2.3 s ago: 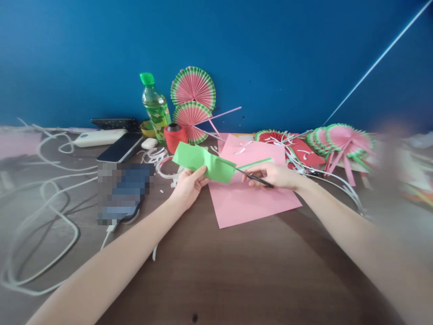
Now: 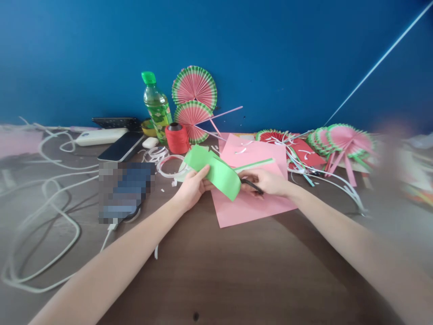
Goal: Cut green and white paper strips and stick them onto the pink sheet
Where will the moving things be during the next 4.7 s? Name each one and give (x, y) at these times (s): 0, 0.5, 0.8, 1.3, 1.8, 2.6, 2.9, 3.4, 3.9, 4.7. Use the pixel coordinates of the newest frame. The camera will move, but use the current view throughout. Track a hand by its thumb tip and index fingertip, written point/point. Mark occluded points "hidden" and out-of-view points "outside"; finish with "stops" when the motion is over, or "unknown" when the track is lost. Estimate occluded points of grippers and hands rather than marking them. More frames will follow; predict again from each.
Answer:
green paper sheet: (213, 171) (215, 172) (215, 173) (214, 170) (200, 163) stops
black-handled scissors: (239, 176) (238, 175) (238, 175) (239, 172) (247, 172) (248, 172) (248, 172) (249, 174) (249, 176) (247, 181)
left hand: (211, 165)/(215, 166) (215, 170)/(219, 170) (214, 170)/(221, 170) (210, 165)/(215, 166) (194, 158)/(197, 163) (198, 159)/(201, 162) stops
right hand: (239, 187)/(235, 185) (235, 187)/(231, 184) (234, 190)/(229, 183) (239, 181)/(238, 182) (251, 181)/(247, 184) (250, 183)/(247, 182) (250, 183)/(246, 183) (251, 184)/(248, 184) (253, 188)/(247, 187) (250, 193)/(245, 191)

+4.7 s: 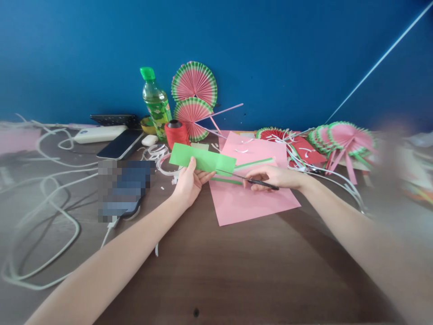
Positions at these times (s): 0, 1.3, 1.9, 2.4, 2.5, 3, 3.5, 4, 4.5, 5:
green paper sheet: (202, 160) (202, 160) (201, 158) (198, 153) (199, 152) (206, 156) (208, 156) (207, 157) (197, 149) (191, 153)
black-handled scissors: (247, 179) (247, 180) (247, 172) (234, 170) (235, 170) (235, 169) (234, 170) (233, 169) (236, 169) (245, 174)
left hand: (196, 156)/(201, 159) (197, 156)/(202, 159) (206, 163)/(202, 165) (203, 156)/(203, 157) (206, 158)/(206, 158) (212, 162)/(211, 163) (213, 162)/(212, 164) (213, 163)/(212, 164) (201, 156)/(202, 157) (202, 153)/(203, 158)
right hand: (249, 191)/(245, 189) (250, 192)/(244, 190) (251, 183)/(250, 185) (234, 181)/(235, 182) (232, 180)/(234, 182) (231, 181)/(233, 179) (230, 183)/(232, 180) (229, 181)/(232, 179) (232, 178)/(234, 179) (256, 189)/(245, 176)

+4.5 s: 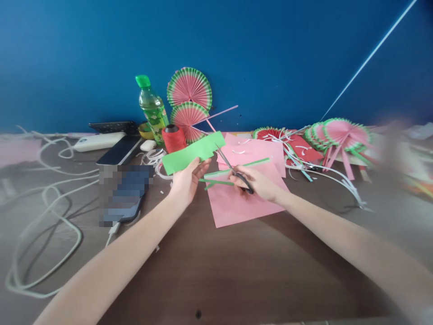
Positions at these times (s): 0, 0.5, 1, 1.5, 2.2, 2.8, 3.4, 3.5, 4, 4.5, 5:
green paper sheet: (194, 153) (189, 157) (196, 157) (200, 165) (222, 156) (215, 152) stops
black-handled scissors: (233, 170) (244, 175) (236, 192) (242, 197) (243, 199) (244, 196) (236, 192) (236, 192) (237, 189) stops
white tape roll: (164, 171) (164, 171) (164, 171) (164, 171) (164, 171) (177, 166) (219, 151) (223, 160) (217, 161) (227, 129) (232, 139)
left hand: (199, 159)/(199, 159) (200, 156)/(201, 161) (186, 155)/(189, 156) (187, 167)/(190, 168) (214, 160)/(216, 150) (176, 168)/(173, 169) (217, 167)/(210, 169) (221, 175)/(217, 175) (221, 178)/(224, 173) (232, 153)/(235, 139) (237, 159)/(243, 148)
right hand: (230, 180)/(232, 180) (254, 189)/(243, 177) (253, 204)/(241, 194) (261, 203)/(247, 198) (258, 202)/(250, 197) (261, 203)/(251, 196) (251, 199)/(237, 191) (249, 200)/(237, 192) (249, 186)/(242, 188) (247, 150)/(240, 153) (237, 136)/(230, 138)

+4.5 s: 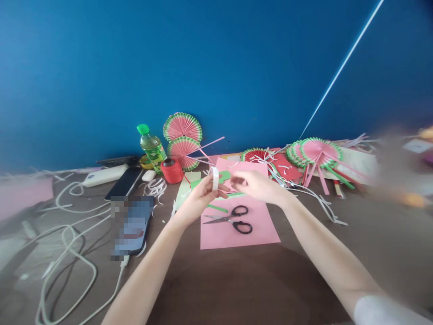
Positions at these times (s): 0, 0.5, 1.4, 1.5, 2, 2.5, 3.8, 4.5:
black-handled scissors: (229, 218) (229, 218) (229, 218) (229, 218) (229, 218) (229, 218) (207, 238) (208, 236)
white tape roll: (214, 179) (219, 183) (215, 186) (215, 187) (185, 185) (177, 196) stops
left hand: (221, 193)/(223, 178) (226, 196)/(230, 183) (215, 187)/(222, 195) (214, 187)/(222, 190) (187, 182)/(191, 184) (205, 211)/(198, 209) (207, 210)/(200, 210) (204, 210)/(194, 210)
right hand: (234, 186)/(229, 187) (225, 175)/(220, 176) (224, 177)/(225, 180) (224, 178)/(224, 180) (222, 187)/(216, 176) (219, 208)/(213, 190) (224, 214)/(223, 206) (237, 208)/(237, 197)

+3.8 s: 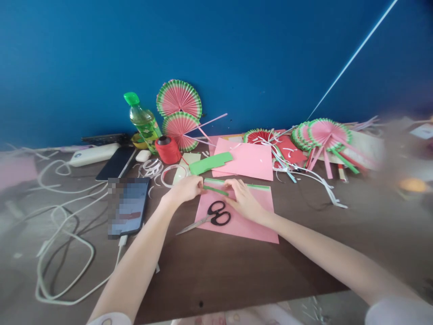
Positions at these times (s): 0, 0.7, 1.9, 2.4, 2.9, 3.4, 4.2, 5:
left hand: (206, 192)/(199, 191) (203, 191)/(193, 191) (216, 190)/(209, 189) (216, 189)/(209, 190) (211, 176)/(211, 179) (212, 185)/(208, 190) (211, 191)/(205, 195) (211, 192)/(206, 196)
right hand: (224, 195)/(223, 187) (237, 189)/(237, 178) (221, 190)/(217, 176) (220, 189)/(218, 176) (224, 176)/(223, 176) (222, 182)/(228, 186) (225, 190)/(227, 192) (224, 188)/(227, 192)

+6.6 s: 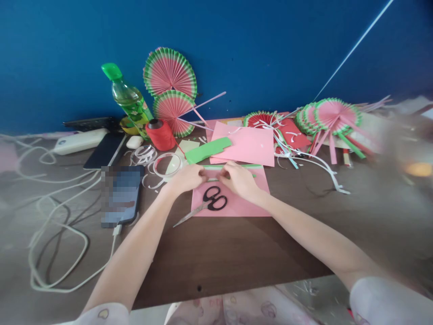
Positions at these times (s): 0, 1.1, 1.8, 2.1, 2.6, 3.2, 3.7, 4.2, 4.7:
left hand: (206, 179)/(203, 183) (205, 179)/(202, 184) (206, 178)/(203, 183) (207, 178)/(204, 182) (205, 179)/(202, 184) (215, 174)/(214, 178) (214, 178)/(219, 180) (216, 173)/(222, 181) (217, 173)/(218, 180)

